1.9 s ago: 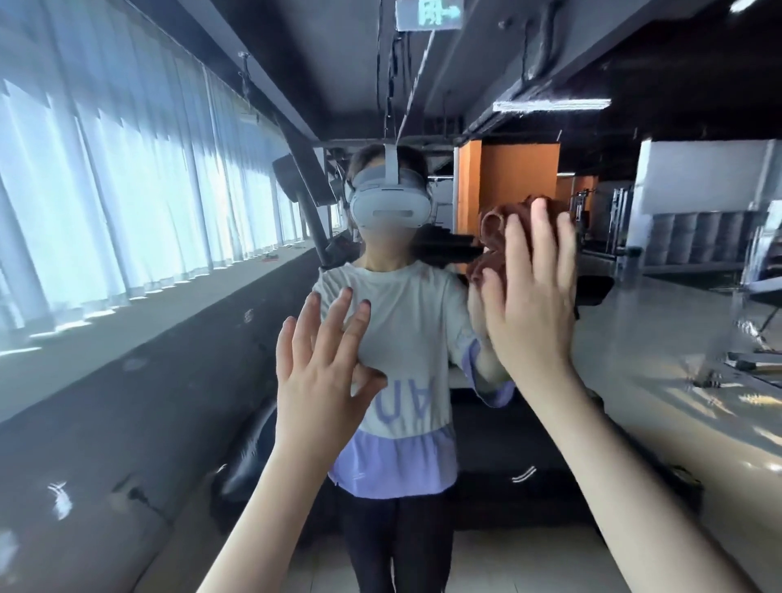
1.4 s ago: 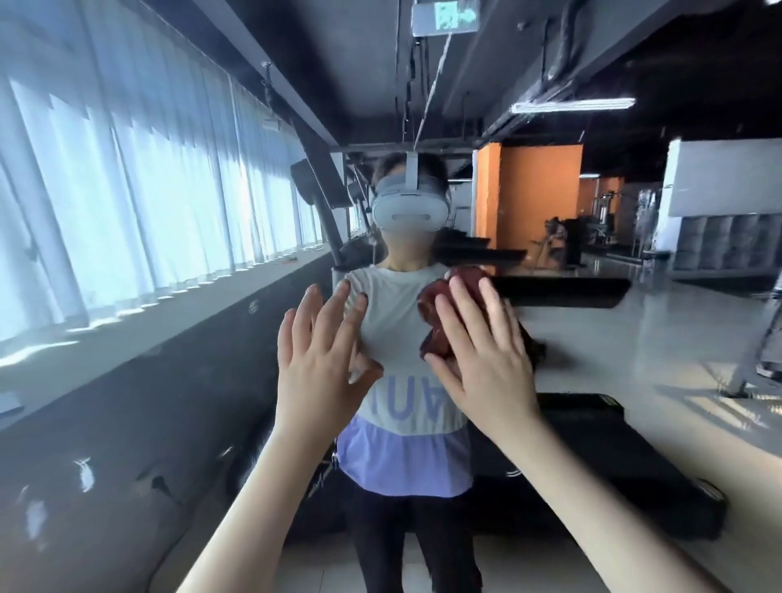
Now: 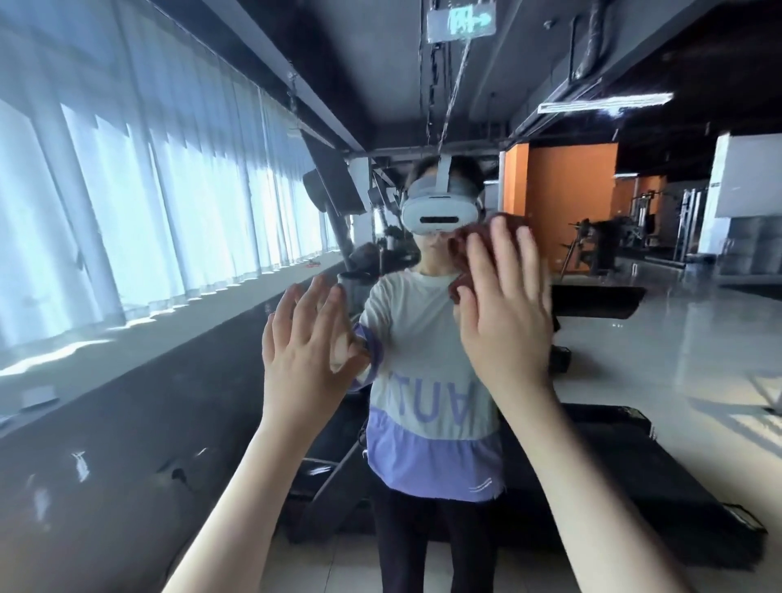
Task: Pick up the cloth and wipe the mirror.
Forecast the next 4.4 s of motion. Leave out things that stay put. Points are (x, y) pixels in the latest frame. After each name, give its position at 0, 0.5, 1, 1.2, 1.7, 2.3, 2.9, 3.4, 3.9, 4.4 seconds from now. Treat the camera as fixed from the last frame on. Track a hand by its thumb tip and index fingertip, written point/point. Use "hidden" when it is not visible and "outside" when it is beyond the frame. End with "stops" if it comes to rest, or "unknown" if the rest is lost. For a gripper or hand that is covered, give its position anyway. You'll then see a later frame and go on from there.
dark red cloth: (499, 260) (468, 318) (445, 360) (505, 317) (493, 339) (549, 322) (558, 337) (530, 332) (525, 311) (580, 318)
left hand: (358, 356)/(331, 289) (359, 354)/(329, 289) (364, 350)/(335, 290) (394, 357)/(375, 291) (408, 373)/(390, 297) (422, 372)/(393, 299) (436, 358)/(423, 292) (452, 351)/(429, 293) stops
right hand: (472, 283)/(483, 234) (438, 339)/(450, 293) (428, 391)/(411, 345) (482, 341)/(495, 290) (473, 365)/(473, 315) (534, 349)/(532, 297) (531, 356)/(548, 308) (500, 347)/(494, 304) (509, 326)/(494, 289) (565, 332)/(568, 290)

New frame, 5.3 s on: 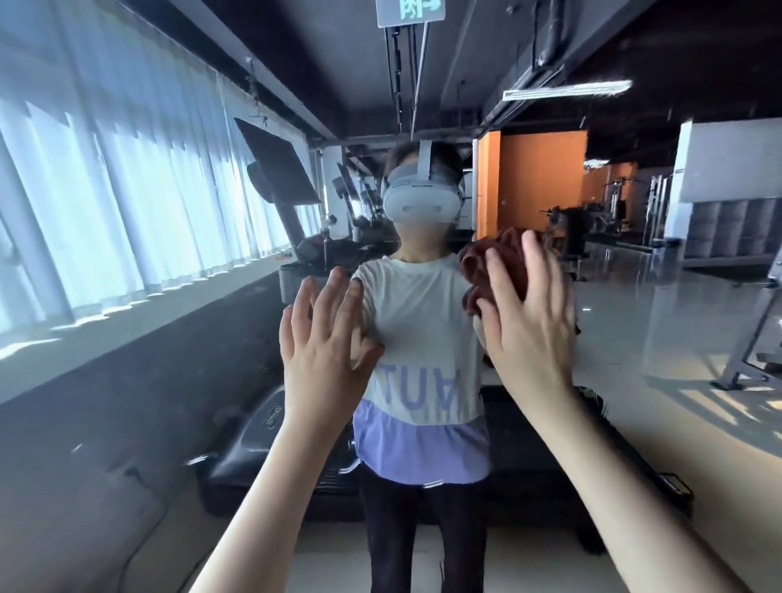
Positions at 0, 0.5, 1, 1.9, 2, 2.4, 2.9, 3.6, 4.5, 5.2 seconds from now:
dark red cloth: (506, 274) (497, 257) (475, 319) (523, 341) (567, 303) (541, 272) (577, 255) (559, 325) (636, 250) (652, 264)
left hand: (372, 344)/(348, 278) (373, 342)/(354, 280) (408, 340)/(388, 277) (407, 339)/(389, 278) (406, 340)/(388, 279) (411, 340)/(390, 280) (414, 338)/(396, 281) (464, 328)/(440, 273) (474, 328)/(464, 274) (529, 327)/(508, 270)
right hand: (487, 292)/(499, 246) (455, 279)/(476, 231) (473, 330)/(443, 301) (513, 363)/(509, 320) (543, 324)/(555, 279) (521, 295)/(521, 247) (550, 278)/(558, 227) (550, 350)/(546, 305) (614, 272)/(620, 225) (637, 287)/(641, 242)

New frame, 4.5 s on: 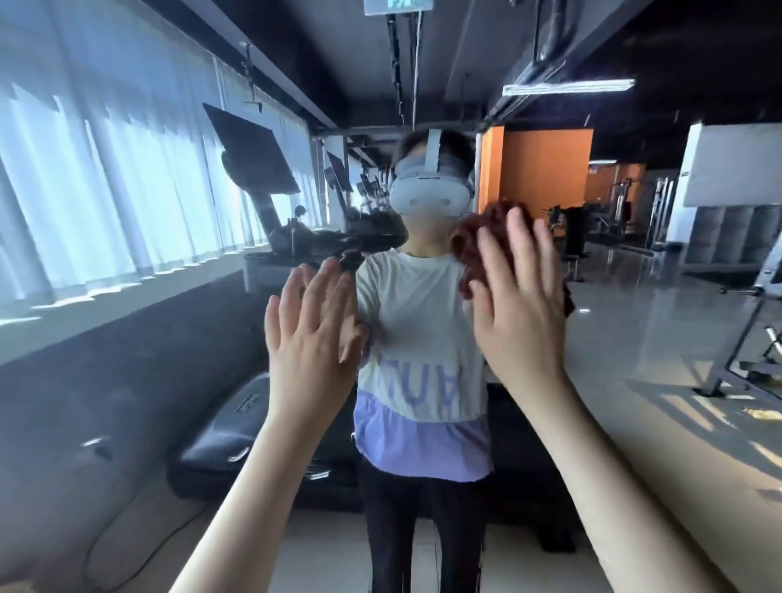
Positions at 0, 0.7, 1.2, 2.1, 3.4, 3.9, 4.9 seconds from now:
dark red cloth: (503, 252) (521, 267) (537, 314) (549, 320) (585, 323) (656, 326) (597, 284)
left hand: (356, 324)/(339, 270) (403, 325)/(383, 267) (401, 327)/(384, 267) (456, 336)/(438, 279) (440, 339)/(437, 278) (510, 334)/(499, 277) (506, 339)/(499, 279)
right hand: (483, 273)/(490, 226) (507, 289)/(512, 244) (517, 335)/(532, 294) (525, 346)/(528, 299) (573, 350)/(577, 301) (625, 340)/(653, 299) (580, 310)/(566, 262)

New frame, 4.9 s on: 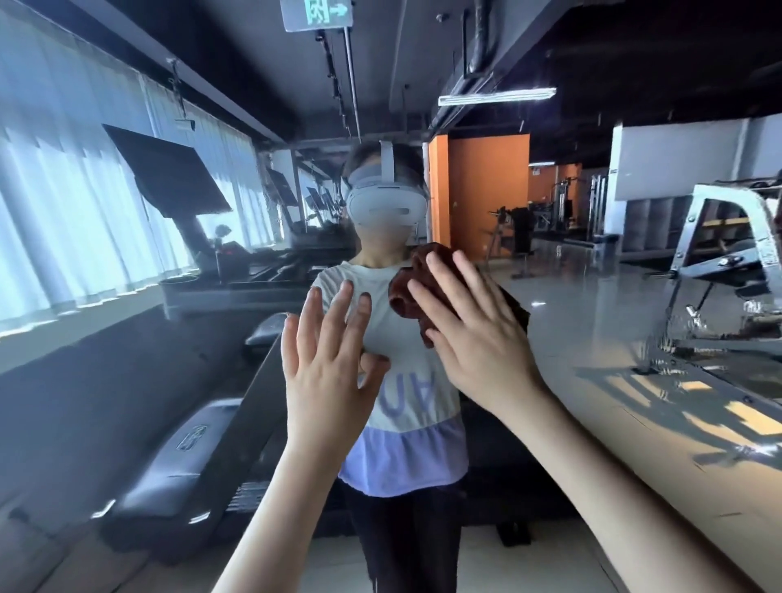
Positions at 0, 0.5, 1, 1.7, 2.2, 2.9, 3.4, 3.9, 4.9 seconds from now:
dark red cloth: (445, 291) (495, 284) (519, 299) (534, 291) (539, 271) (563, 322) (536, 302) (551, 283) (594, 343)
left hand: (373, 353)/(355, 294) (398, 317)/(381, 271) (399, 319)/(380, 272) (397, 318)/(375, 273) (413, 321)/(375, 276) (419, 323)/(385, 278) (451, 336)/(423, 283) (455, 335)/(429, 283) (470, 340)/(430, 289)
right hand: (433, 318)/(416, 273) (483, 305)/(490, 256) (495, 316)/(511, 272) (517, 313)/(521, 266) (512, 294)/(520, 243) (543, 343)/(548, 296) (517, 324)/(511, 279) (537, 306)/(533, 261) (574, 367)/(576, 321)

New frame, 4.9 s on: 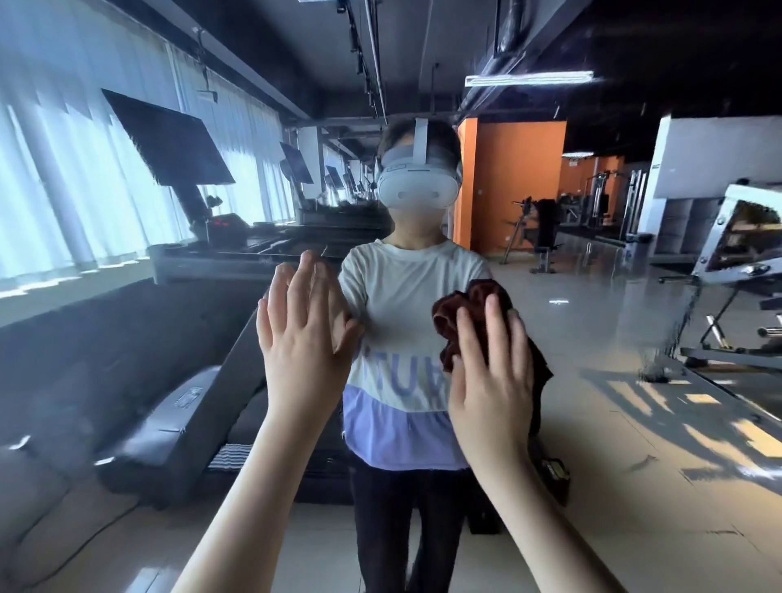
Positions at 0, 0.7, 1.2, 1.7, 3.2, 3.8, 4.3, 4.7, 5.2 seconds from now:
dark red cloth: (484, 333) (492, 313) (519, 256) (536, 290) (604, 279) (582, 285) (583, 326) (579, 353) (658, 302)
left hand: (354, 318)/(313, 263) (396, 339)/(375, 281) (405, 334)/(373, 283) (411, 339)/(374, 282) (474, 343)/(446, 284) (462, 347)/(449, 283) (456, 346)/(448, 286) (458, 343)/(447, 284) (460, 351)/(452, 285)
right hand: (465, 355)/(467, 308) (487, 331)/(489, 290) (507, 277)/(510, 232) (512, 312)/(520, 266) (586, 297)/(599, 253) (542, 306)/(561, 255) (566, 349)/(569, 305) (577, 377)/(573, 339) (637, 316)/(651, 275)

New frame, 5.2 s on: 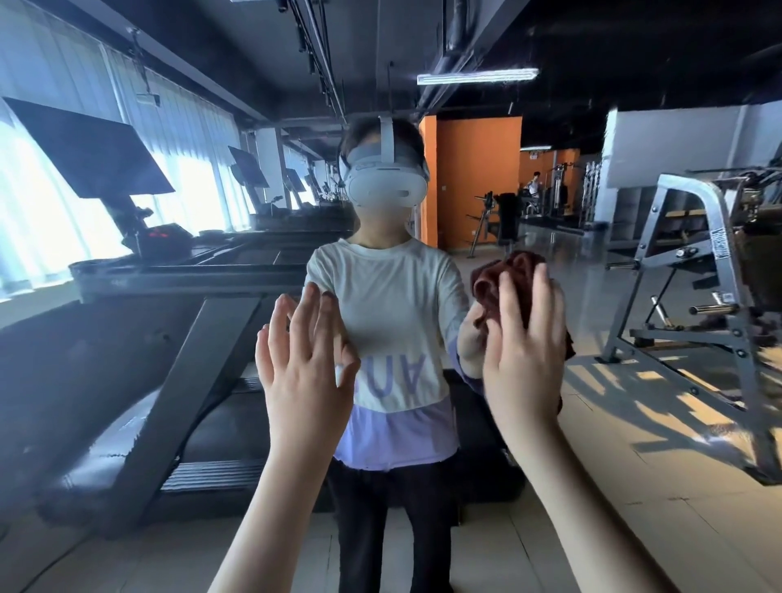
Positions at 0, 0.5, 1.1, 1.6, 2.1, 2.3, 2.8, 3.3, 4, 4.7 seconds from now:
dark red cloth: (517, 301) (506, 276) (524, 287) (576, 305) (537, 353) (495, 361) (531, 324) (572, 277) (575, 304) (565, 301)
left hand: (344, 360)/(320, 297) (426, 355)/(398, 284) (415, 355)/(395, 285) (415, 356)/(396, 285) (415, 356)/(395, 287) (416, 356)/(395, 285) (419, 360)/(400, 287) (443, 331)/(403, 285) (518, 288)/(540, 249) (584, 300)/(500, 257)
right hand: (499, 315)/(511, 275) (479, 291)/(508, 237) (508, 309)/(527, 257) (558, 318)/(597, 278) (515, 363)/(546, 323) (482, 380)/(486, 335) (520, 339)/(526, 294) (558, 291)/(575, 242) (624, 291)/(621, 240) (615, 275)/(617, 235)

